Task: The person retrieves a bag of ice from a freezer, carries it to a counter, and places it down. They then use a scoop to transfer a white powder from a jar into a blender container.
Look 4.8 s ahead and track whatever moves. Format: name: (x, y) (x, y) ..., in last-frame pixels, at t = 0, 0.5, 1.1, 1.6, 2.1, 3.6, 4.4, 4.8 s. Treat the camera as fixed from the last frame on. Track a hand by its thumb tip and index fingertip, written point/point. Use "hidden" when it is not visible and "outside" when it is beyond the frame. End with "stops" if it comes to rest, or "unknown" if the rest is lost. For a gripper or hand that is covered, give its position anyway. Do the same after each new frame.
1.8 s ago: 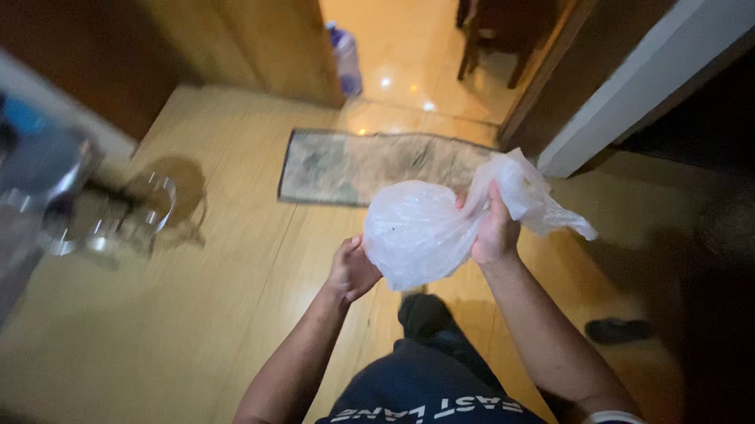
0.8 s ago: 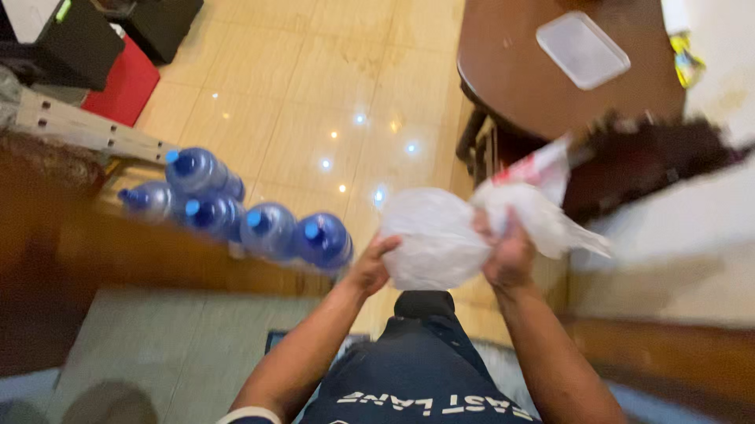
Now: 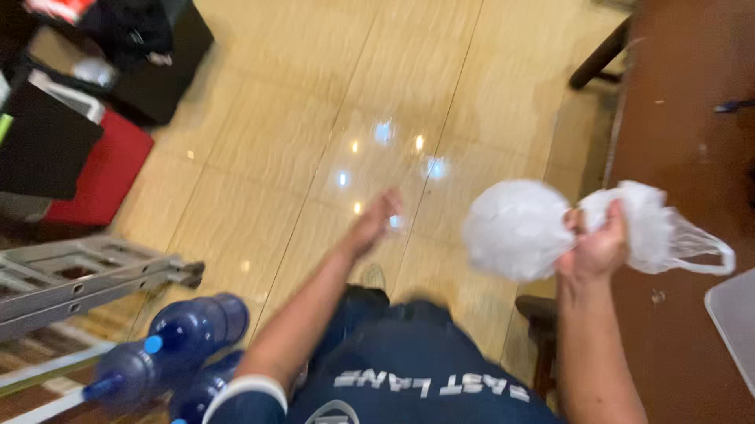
white plastic bag of ice: (525, 230) outside outside outside outside outside outside outside
left hand: (389, 203)/(395, 192) (337, 2)/(335, 1) outside outside outside outside outside outside
right hand: (617, 208)/(603, 206) outside outside outside outside outside outside outside

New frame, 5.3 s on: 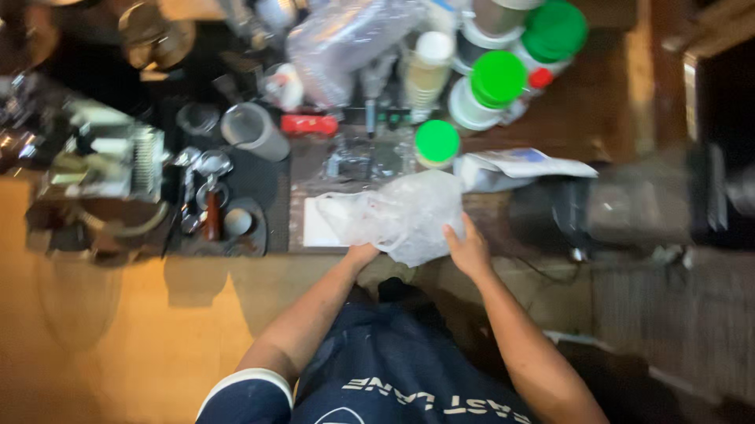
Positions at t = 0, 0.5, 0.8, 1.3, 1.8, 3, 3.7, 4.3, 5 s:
white plastic bag of ice: (413, 217) (418, 212) (433, 210) (432, 210) (420, 208) (411, 211) (411, 211) (420, 209) (425, 206)
portafilter with wooden handle: (212, 212) (212, 212) (212, 212) hidden hidden (223, 194) (370, 254) (466, 257) (470, 255)
left hand: (392, 236)/(390, 220) (392, 219)/(386, 210) (408, 218)/(417, 214) (406, 216)/(401, 210) (389, 216)/(384, 217) (219, 196)/(214, 197) (368, 288)/(370, 276) (404, 240)/(394, 192) (408, 238)/(392, 189)
right hand: (445, 229)/(465, 212) (456, 230)/(475, 218) (472, 287)/(488, 280) (570, 281)/(573, 278) (543, 293)/(539, 293) (358, 300)/(362, 287) (354, 309)/(357, 293) (448, 285)/(453, 290) (445, 280)/(451, 282)

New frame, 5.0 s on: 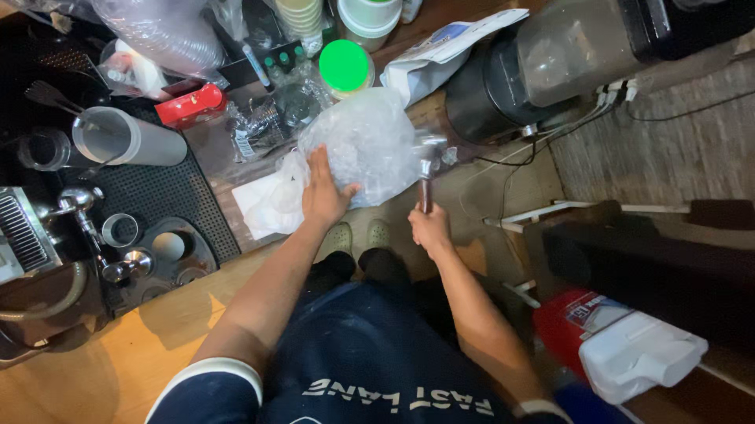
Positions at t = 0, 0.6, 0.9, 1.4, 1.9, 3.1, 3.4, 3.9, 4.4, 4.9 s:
white plastic bag of ice: (360, 148) (347, 156) (337, 151) (346, 150) (337, 149) (349, 146) (352, 145) (353, 145) (345, 155) (345, 155)
portafilter with wooden handle: (427, 179) (467, 214) (460, 219) (389, 136) (409, 126) (339, 186) (340, 186) (396, 201) (271, 215) (148, 213)
left hand: (357, 189)/(317, 144) (412, 181)/(423, 156) (400, 170)/(409, 154) (346, 201)/(321, 152) (343, 207)/(313, 158) (327, 195)/(291, 164) (325, 193)/(288, 164) (321, 172)/(310, 143) (221, 266)/(216, 255) (204, 298)/(202, 285)
right hand: (412, 215)/(418, 214) (438, 246)/(443, 246) (434, 253)/(438, 252) (387, 183)/(390, 181) (389, 182)/(393, 179) (348, 228)/(354, 228) (349, 226)/(353, 226) (402, 242)/(406, 238) (293, 248)/(295, 227) (190, 246)/(184, 219)

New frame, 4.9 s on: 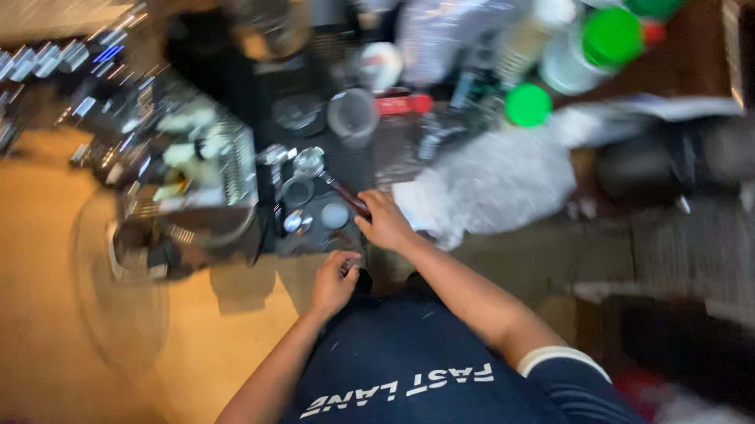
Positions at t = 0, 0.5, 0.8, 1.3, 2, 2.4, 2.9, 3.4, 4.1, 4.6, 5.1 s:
white plastic bag of ice: (501, 180) (509, 180) (495, 178) (519, 171) (506, 177) (518, 177) (542, 174) stops
clear plastic cup: hidden hidden hidden hidden hidden hidden hidden hidden outside (446, 223) (488, 247)
left hand: (356, 268)/(357, 256) (447, 249)/(458, 197) (458, 221)/(457, 203) (459, 167)/(464, 167) (476, 182)/(466, 170) (489, 189)/(473, 169) (506, 221)/(520, 188) outside outside (432, 245)/(442, 207) (505, 187)/(510, 178)
right hand: (359, 220)/(363, 196) (552, 224)/(564, 215) (553, 194)/(570, 181) (588, 176)/(579, 178) (559, 161)/(565, 146) (582, 172)/(586, 161) (566, 200)/(579, 196) (511, 261)/(520, 242) (484, 259)/(488, 239) (436, 234)/(456, 210) (472, 262)/(501, 232)

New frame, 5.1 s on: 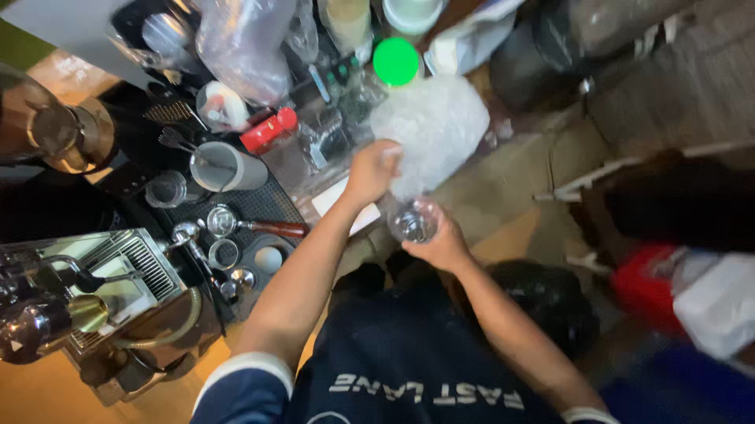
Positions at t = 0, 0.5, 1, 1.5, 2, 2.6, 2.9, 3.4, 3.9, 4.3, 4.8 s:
white plastic bag of ice: (431, 132) (423, 134) (419, 141) (426, 145) (426, 145) (426, 145) (426, 145) (426, 145) (426, 145) (426, 145) (413, 145)
clear plastic cup: (414, 221) (434, 179) (495, 224) (436, 250) (506, 267) (619, 280) (583, 260) (411, 256) (260, 234) (288, 188) (292, 190)
white plastic scoop: (725, 296) (725, 296) (725, 296) (725, 296) (725, 296) (741, 291) (713, 288) (544, 245) (357, 196) (418, 145) (444, 242)
left hand: (398, 159)/(399, 147) (335, 158)/(326, 151) (405, 212)/(408, 205) (409, 186)/(410, 179) (474, 298)/(490, 242) (577, 301)/(585, 254) (547, 279)/(555, 237) (409, 274)/(392, 235) (285, 244)/(257, 214) (301, 211)/(278, 177) (347, 222)/(362, 210)
right hand: (406, 243)/(419, 201) (432, 205)/(436, 164) (470, 252)/(488, 214) (412, 278)/(434, 241) (463, 285)/(493, 253) (677, 269)/(686, 273) (640, 224)/(648, 225) (565, 216)/(571, 210) (354, 250)/(342, 238) (383, 201)/(379, 206) (405, 291)/(412, 285)

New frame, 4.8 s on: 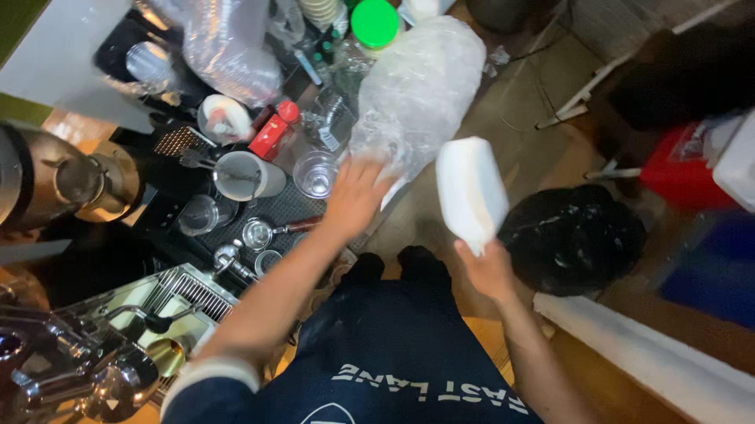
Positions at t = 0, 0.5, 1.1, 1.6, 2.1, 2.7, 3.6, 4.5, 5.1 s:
white plastic bag of ice: (419, 97) (440, 70) (442, 69) (434, 76) (444, 73) (443, 61) (421, 92) (421, 92) (441, 75)
white plastic scoop: (471, 192) (423, 186) (446, 189) (424, 176) (418, 149) (413, 123) (389, 210) (377, 225) (417, 168)
left hand: (379, 192)/(391, 175) (445, 112)/(433, 105) (438, 108)/(453, 111) (447, 145)/(447, 156) (455, 166)/(445, 181) (408, 76)/(410, 88) (325, 199)/(306, 143) (330, 203)/(295, 145) (404, 137)/(418, 122)
right hand: (456, 242)/(460, 235) (395, 226)/(395, 235) (414, 237)/(416, 249) (399, 194)/(399, 203) (406, 156)/(415, 146) (399, 172)/(403, 161) (434, 252)/(426, 240) (430, 247)/(428, 245) (395, 193)/(401, 198)

